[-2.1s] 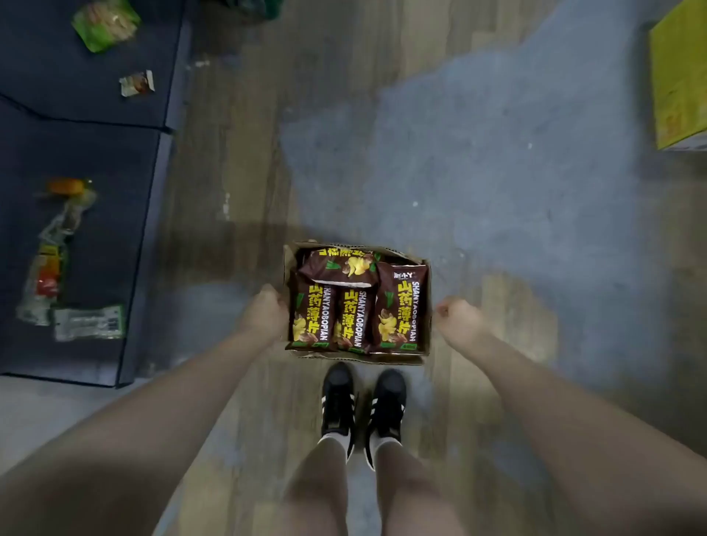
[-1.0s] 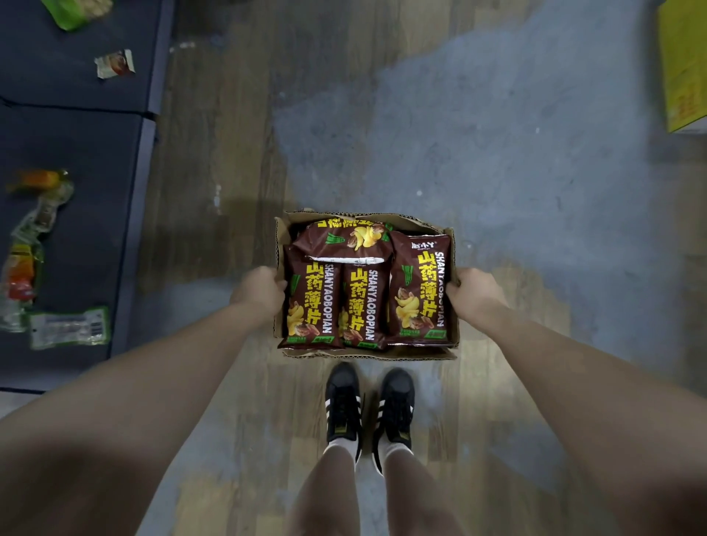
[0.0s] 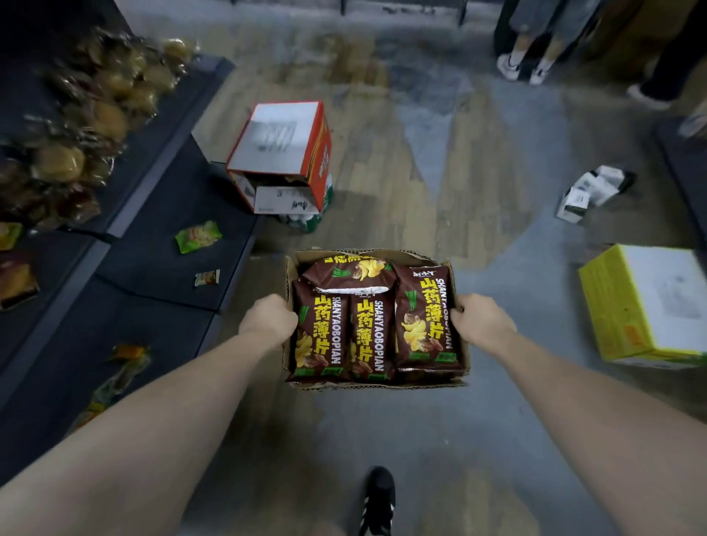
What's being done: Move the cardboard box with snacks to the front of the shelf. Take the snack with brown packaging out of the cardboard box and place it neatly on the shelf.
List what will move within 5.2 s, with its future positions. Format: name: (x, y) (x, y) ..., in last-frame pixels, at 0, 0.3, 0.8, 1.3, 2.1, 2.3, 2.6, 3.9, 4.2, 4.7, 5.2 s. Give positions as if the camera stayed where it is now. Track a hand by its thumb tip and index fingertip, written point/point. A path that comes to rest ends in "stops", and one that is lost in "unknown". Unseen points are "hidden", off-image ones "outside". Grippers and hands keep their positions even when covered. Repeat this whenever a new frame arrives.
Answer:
open cardboard box: (376, 319) (377, 254) (354, 155) (347, 80) (277, 26) (262, 23) (250, 32) (250, 59) stops
brown snack bag: (425, 317) (425, 317) (425, 317) (425, 317) (425, 317) (425, 317) (425, 317) (425, 317) (425, 317) (244, 6) outside
left hand: (288, 314)/(289, 327) (286, 246)/(288, 258) (265, 141)/(269, 148) (269, 68)/(274, 76) (213, 27)/(219, 25) (202, 25)/(210, 24) (204, 32)/(213, 37) (225, 65)/(235, 68) (220, 53)/(210, 64) (231, 32)/(215, 40) outside
right hand: (454, 307)/(453, 313) (456, 233)/(459, 242) (425, 127)/(431, 137) (405, 43)/(412, 47) outside outside outside (251, 9)/(257, 9) outside/(247, 3) (254, 17)/outside outside

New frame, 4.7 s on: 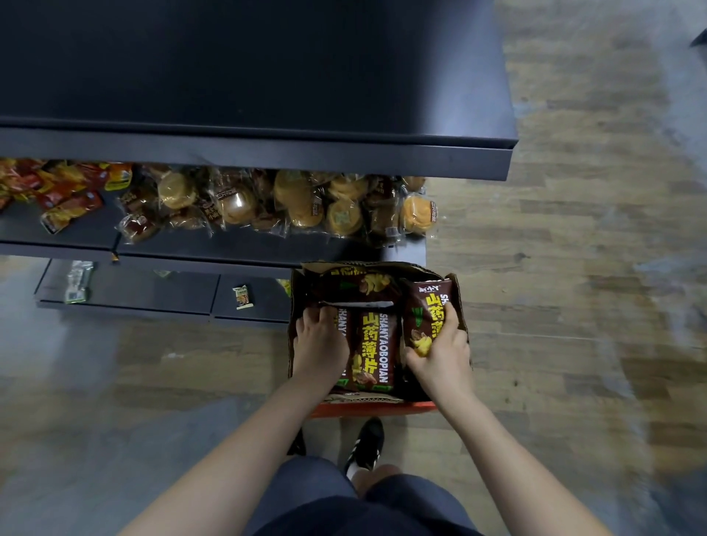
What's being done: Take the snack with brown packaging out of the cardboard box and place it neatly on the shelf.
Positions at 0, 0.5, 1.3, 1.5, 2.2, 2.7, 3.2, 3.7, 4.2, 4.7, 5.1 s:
brown snack bag: (429, 324) (395, 322) (328, 320) (312, 322) (322, 325) (337, 332) (326, 313) (258, 269) (43, 60) outside outside
brown snack bag: (356, 287) (356, 287) (356, 287) (356, 286) (392, 301) (396, 323) (405, 316) (308, 276) (44, 6) outside outside
left hand: (335, 330)/(330, 305) (392, 298)/(385, 301) (349, 315)/(294, 286) (326, 308)/(286, 290) (337, 293)/(286, 285) (370, 319)/(329, 279) (341, 303)/(304, 276) (196, 220)/(268, 228) outside outside outside
right hand: (406, 348)/(452, 304) (371, 355)/(411, 308) (320, 370)/(319, 333) (359, 293)/(359, 265) (415, 338)/(410, 308) (366, 328)/(387, 282) (389, 292)/(393, 295) (297, 249)/(277, 249) outside outside outside

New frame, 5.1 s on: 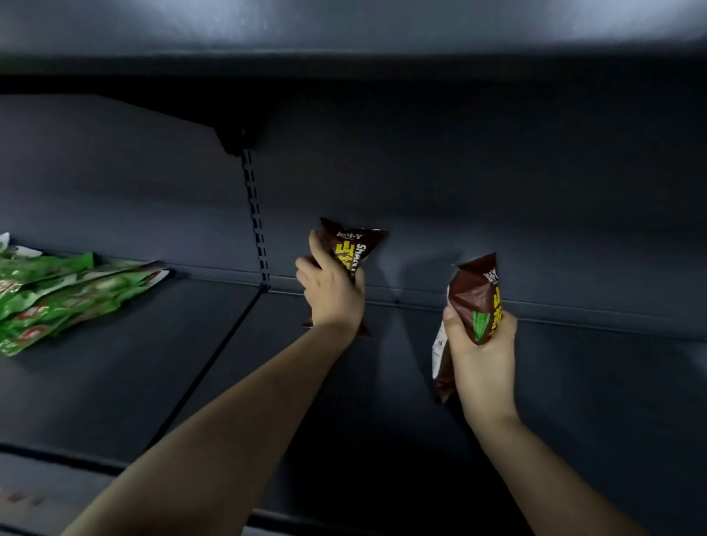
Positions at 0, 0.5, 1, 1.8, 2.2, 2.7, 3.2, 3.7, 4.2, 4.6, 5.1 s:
brown snack bag: (346, 277) (348, 270) (354, 225) stops
brown snack bag: (467, 324) (465, 322) (459, 318) (349, 290) (345, 287) (346, 285) stops
left hand: (360, 264)/(311, 234) (373, 274)/(352, 231) (402, 282)/(382, 243) (349, 255)/(344, 245) (365, 301)/(341, 268) (357, 293)/(332, 264) (343, 280)/(306, 251) outside outside outside outside
right hand: (447, 308)/(473, 305) (445, 310)/(469, 307) (437, 301)/(464, 301) (340, 322)/(345, 301) (344, 317)/(353, 302) (336, 320)/(347, 278) (368, 305)/(386, 282) outside outside outside outside

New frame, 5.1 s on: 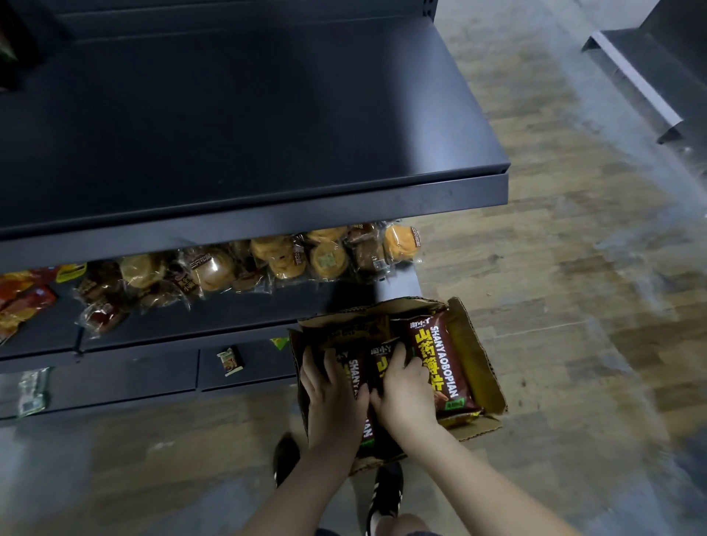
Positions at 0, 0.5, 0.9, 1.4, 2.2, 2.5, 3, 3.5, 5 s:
brown snack bag: (348, 396) (343, 382) (351, 369) (361, 367) (189, 295) outside outside outside outside
brown snack bag: (391, 387) (401, 372) (395, 368) (405, 366) (361, 259) (264, 142) (135, 98) (112, 79) outside
left hand: (368, 380)/(328, 343) (359, 362)/(316, 345) (371, 357)/(335, 333) (395, 395)/(365, 333) (275, 303)/(187, 248) (20, 161)/outside outside outside outside
right hand: (371, 382)/(403, 338) (390, 371)/(418, 325) (364, 358)/(402, 321) (385, 335)/(402, 316) (298, 282)/(320, 222) (100, 84)/(174, 2) outside outside outside

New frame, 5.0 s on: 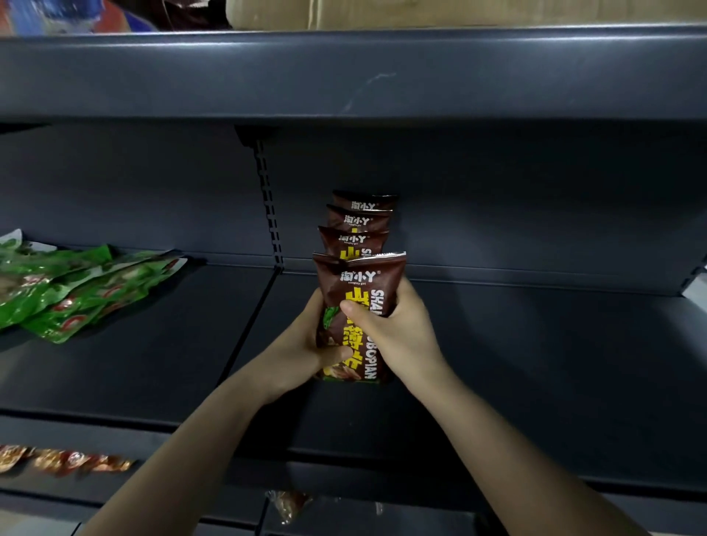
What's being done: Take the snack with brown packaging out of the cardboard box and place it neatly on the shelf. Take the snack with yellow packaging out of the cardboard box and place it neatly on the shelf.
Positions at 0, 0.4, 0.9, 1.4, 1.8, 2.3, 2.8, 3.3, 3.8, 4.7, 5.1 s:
brown snack bag: (358, 318) (354, 310) (348, 304) (353, 297) (349, 274) stops
left hand: (355, 346)/(355, 282) (346, 336)/(314, 273) (370, 376)/(308, 276) (354, 372)/(321, 276) (539, 517)/(545, 495) outside outside outside outside outside outside
right hand: (342, 304)/(356, 279) (338, 319)/(350, 296) (332, 348)/(340, 305) (353, 346)/(365, 311) (611, 515)/(577, 488) outside outside outside outside outside outside

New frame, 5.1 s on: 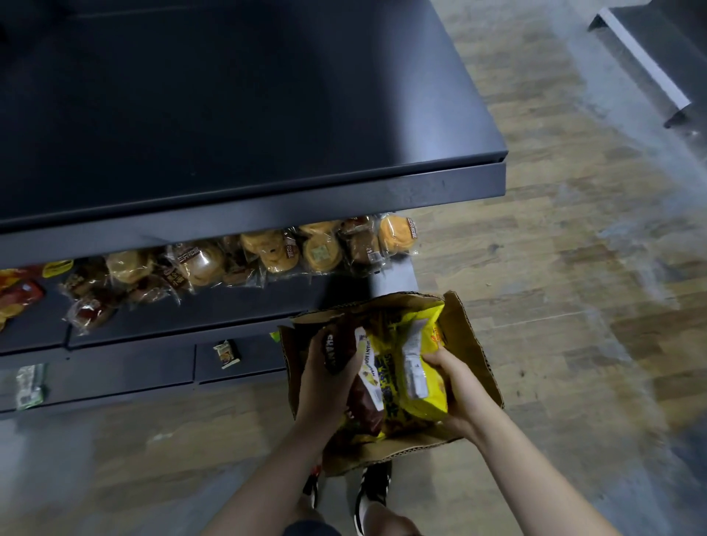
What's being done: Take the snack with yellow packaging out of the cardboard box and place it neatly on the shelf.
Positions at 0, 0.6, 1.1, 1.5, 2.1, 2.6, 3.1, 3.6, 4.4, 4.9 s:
brown snack bag: (355, 376) (348, 359) (113, 326) outside outside outside outside outside outside outside
yellow snack bag: (421, 364) (396, 379) (213, 425) outside outside outside outside outside outside outside
left hand: (361, 349)/(341, 329) (377, 379)/(350, 320) (144, 313)/outside outside outside outside outside outside outside outside
right hand: (415, 357)/(403, 343) (369, 353)/(382, 325) (250, 368)/(277, 220) outside outside outside outside outside (35, 48)/(57, 35) outside/(41, 8)

